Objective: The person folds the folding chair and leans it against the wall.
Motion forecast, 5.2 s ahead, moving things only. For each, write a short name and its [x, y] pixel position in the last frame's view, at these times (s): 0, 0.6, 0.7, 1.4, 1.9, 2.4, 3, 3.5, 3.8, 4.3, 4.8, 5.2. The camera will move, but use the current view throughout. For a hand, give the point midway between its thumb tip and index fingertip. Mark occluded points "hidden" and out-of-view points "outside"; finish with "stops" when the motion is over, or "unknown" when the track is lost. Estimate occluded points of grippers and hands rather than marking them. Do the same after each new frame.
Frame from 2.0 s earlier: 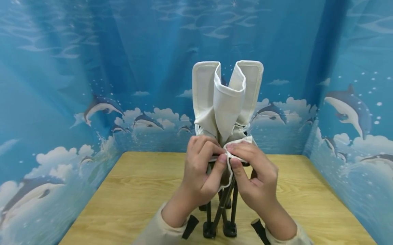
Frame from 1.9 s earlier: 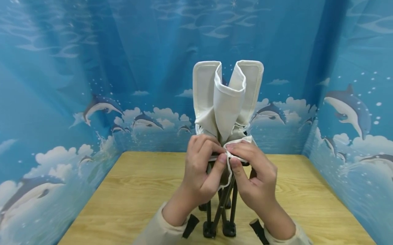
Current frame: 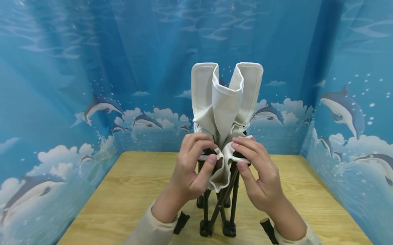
left hand: [215, 152] [200, 155] [198, 157] [196, 173] [201, 181] [202, 188] [205, 194] [206, 197] [208, 200] [209, 205] [209, 211] [208, 219]
right hand: [236, 154] [258, 160] [259, 163] [254, 177] [244, 185] [239, 191] [235, 197] [232, 202] [230, 206] [227, 214] [227, 222] [227, 228]

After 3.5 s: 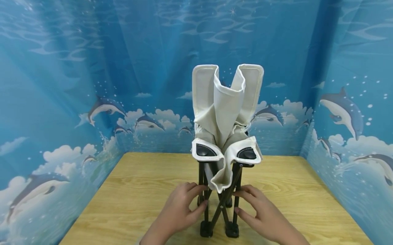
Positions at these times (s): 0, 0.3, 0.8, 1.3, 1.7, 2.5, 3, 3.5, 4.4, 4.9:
left hand: [208, 196] [209, 199] [211, 204] [210, 210] [209, 218] [205, 229] [204, 234] [204, 235] [205, 230] [207, 229]
right hand: [233, 201] [231, 206] [228, 213] [228, 221] [228, 227] [230, 233] [231, 234] [233, 237] [229, 235] [226, 232]

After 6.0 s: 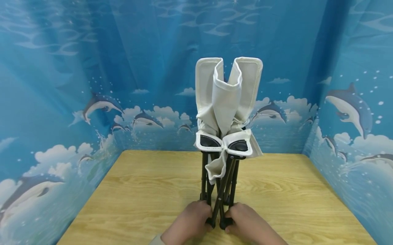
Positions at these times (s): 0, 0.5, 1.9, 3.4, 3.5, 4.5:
white folding chair with black legs: [223, 140] [223, 139] [223, 136] [223, 133] stops
left hand: [208, 227] [207, 225] [208, 220] [208, 215] [208, 214] [208, 211]
right hand: [226, 232] [227, 229] [226, 224] [225, 219] [225, 219] [225, 215]

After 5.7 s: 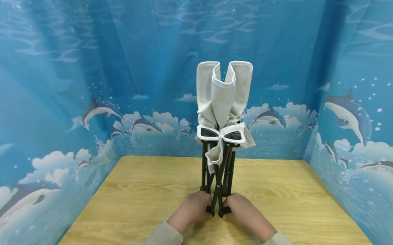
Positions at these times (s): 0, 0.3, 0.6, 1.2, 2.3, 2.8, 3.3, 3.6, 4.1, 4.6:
left hand: [208, 215] [209, 214] [209, 212] [209, 211] [209, 207] [209, 206] [209, 204] [210, 203] [211, 201] [211, 200]
right hand: [224, 219] [224, 218] [225, 217] [225, 215] [225, 210] [224, 208] [224, 206] [224, 205] [224, 205] [224, 202]

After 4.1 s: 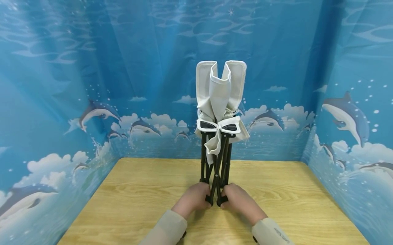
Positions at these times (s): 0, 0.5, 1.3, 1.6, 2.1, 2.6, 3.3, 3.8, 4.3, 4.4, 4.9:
white folding chair with black legs: [218, 130] [218, 129] [218, 128] [219, 128] [218, 127] [218, 126] [218, 125] stops
left hand: [209, 204] [209, 202] [209, 199] [209, 198] [208, 196] [208, 195] [209, 192] [209, 191] [209, 188] stops
right hand: [222, 207] [222, 204] [221, 201] [221, 200] [221, 199] [220, 197] [220, 194] [220, 193] [219, 191] stops

